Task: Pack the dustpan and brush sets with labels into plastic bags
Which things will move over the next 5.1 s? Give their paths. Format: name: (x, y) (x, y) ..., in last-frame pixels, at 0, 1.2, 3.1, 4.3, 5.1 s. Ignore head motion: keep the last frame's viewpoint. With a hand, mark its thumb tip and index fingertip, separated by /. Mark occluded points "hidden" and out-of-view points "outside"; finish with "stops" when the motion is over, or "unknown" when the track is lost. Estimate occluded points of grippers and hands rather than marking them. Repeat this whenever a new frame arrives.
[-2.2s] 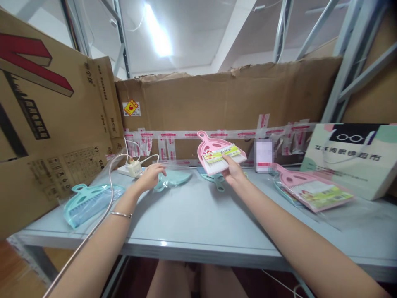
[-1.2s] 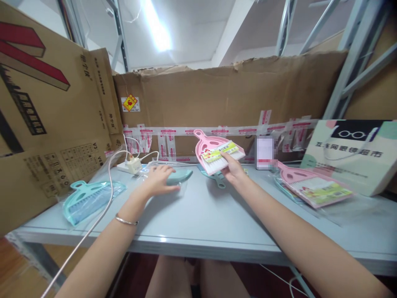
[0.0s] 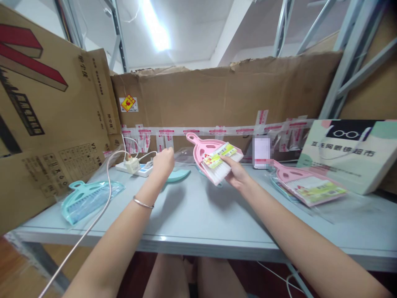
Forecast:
pink dustpan and brush set with label: (215, 158) (207, 165) (204, 162) (195, 168) (193, 169)
clear plastic bag: (181, 159) (191, 153) (192, 151) (189, 159) (190, 164)
left hand: (169, 157)/(171, 158) (192, 165)/(191, 169) unknown
right hand: (218, 157)/(218, 153) (210, 166)/(212, 162) (211, 163)/(212, 159) (212, 164)/(219, 166) (210, 175)/(205, 167)

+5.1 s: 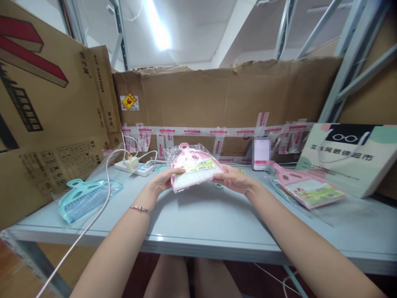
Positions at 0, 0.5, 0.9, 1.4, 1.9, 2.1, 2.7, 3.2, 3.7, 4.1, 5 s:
pink dustpan and brush set with label: (194, 168) (196, 164) (192, 162) (200, 163) (198, 159) (199, 158) (198, 159) (194, 159) (192, 157) (192, 154) (195, 168)
clear plastic bag: (191, 163) (195, 163) (192, 164) (200, 169) (198, 166) (199, 165) (197, 162) (194, 161) (191, 160) (192, 156) (195, 171)
left hand: (188, 171)/(189, 169) (189, 172)/(191, 167) (186, 169)/(185, 164) (189, 173)/(191, 161) (180, 162)/(177, 164) (179, 161)/(175, 153) (181, 167)/(180, 163) (175, 159)/(172, 165) (171, 157)/(167, 163) (172, 157)/(169, 163) (178, 183)/(180, 171)
right hand: (211, 175)/(207, 167) (210, 165)/(214, 170) (210, 164)/(212, 166) (211, 169)/(210, 164) (209, 171)/(208, 163) (211, 171)/(209, 164) (211, 172)/(208, 163) (204, 182)/(208, 156) unknown

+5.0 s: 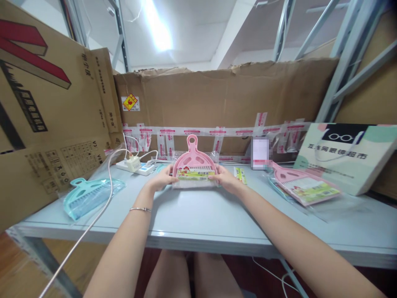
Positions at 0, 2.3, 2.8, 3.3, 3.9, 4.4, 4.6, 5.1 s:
pink dustpan and brush set with label: (194, 166) (246, 159) (183, 173) (175, 170) (164, 173) stops
clear plastic bag: (194, 170) (248, 162) (183, 176) (176, 174) hidden hidden hidden hidden
teal dustpan: hidden (175, 163) (159, 139) (165, 144) (204, 191) (193, 172) (193, 180) (184, 173)
left hand: (178, 181)/(180, 170) (169, 171)/(170, 171) (160, 155)/(160, 150) (164, 158)/(166, 155) (185, 167)/(190, 172) unknown
right hand: (208, 179)/(209, 169) (264, 163)/(263, 161) (196, 170)/(196, 169) (189, 172)/(189, 166) (219, 172)/(213, 171) (211, 166)/(211, 165) (209, 167)/(208, 167) (220, 184)/(222, 185)

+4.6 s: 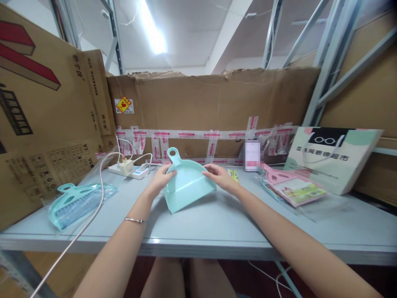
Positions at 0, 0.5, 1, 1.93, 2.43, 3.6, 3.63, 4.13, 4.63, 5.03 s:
teal dustpan: (187, 184) (178, 177) (180, 176) (190, 179) (193, 180) (192, 178) (192, 178) (192, 176) (191, 175) (190, 173)
teal hand brush: hidden (209, 174) (204, 176) (189, 181) (193, 182) (192, 180) (192, 180) (192, 178) (190, 176) (189, 175)
left hand: (178, 172)/(178, 169) (168, 166)/(170, 167) (170, 164)/(175, 161) (189, 172)/(189, 165) (193, 168)/(192, 166) (188, 164)/(187, 169) (188, 164)/(187, 169) (187, 162)/(187, 167) (186, 161)/(185, 166) (183, 160)/(182, 165)
right hand: (204, 170)/(203, 170) (215, 187)/(217, 188) unknown

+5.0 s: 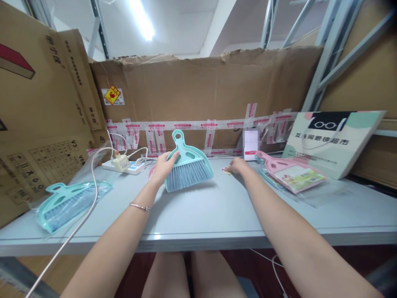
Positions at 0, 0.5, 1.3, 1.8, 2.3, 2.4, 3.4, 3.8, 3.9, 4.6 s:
teal dustpan: (187, 166) (186, 168) (187, 170) (191, 166) (184, 158) (180, 154) (189, 155) (187, 154) (188, 154) (207, 140)
teal hand brush: (187, 167) (185, 169) (187, 172) (188, 170) (185, 161) (181, 156) (188, 159) (187, 158) (188, 157) (206, 144)
yellow-green paper label: (227, 170) (203, 153) (188, 170) (186, 167) (184, 156) (180, 151) (188, 155) (187, 155) (188, 154) (209, 142)
clear plastic bag: hidden hidden hidden hidden hidden hidden hidden hidden (82, 158) (130, 140)
left hand: (180, 152)/(179, 158) (180, 154)/(179, 162) (179, 153)/(182, 160) (186, 161)/(185, 159) (180, 157)/(176, 153) (177, 155)/(172, 150) (166, 146)/(160, 140) (110, 145)/(98, 144) (98, 147)/(93, 146) (133, 117)/(131, 110)
right hand: (224, 172)/(229, 169) (200, 146)/(201, 149) (182, 164)/(188, 165) (182, 159)/(186, 158) (204, 142)/(204, 146) (201, 147)/(197, 151) (191, 155)/(195, 150) (191, 154)/(193, 149) (191, 154)/(194, 149) (211, 142)/(214, 135)

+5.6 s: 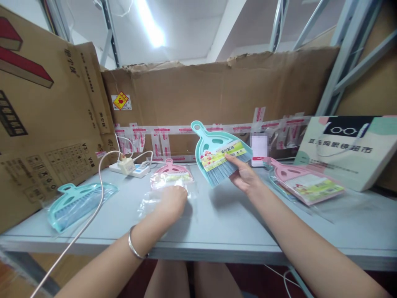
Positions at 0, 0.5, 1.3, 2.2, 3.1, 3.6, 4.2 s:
teal dustpan: (221, 154) (208, 174) (204, 169) (206, 164) (197, 162) (193, 162) (195, 159)
teal hand brush: (220, 157) (208, 176) (202, 172) (203, 167) (198, 165) (192, 164) (195, 160)
yellow-green paper label: (222, 155) (208, 171) (205, 169) (208, 165) (200, 164) (192, 161) (194, 160)
clear plastic bag: (162, 149) (174, 151) (181, 154) (191, 151) (194, 156) (193, 159) (195, 163)
right hand: (224, 155)/(227, 148) (211, 169)/(210, 164) (206, 170)/(207, 164) (210, 166)/(213, 161) unknown

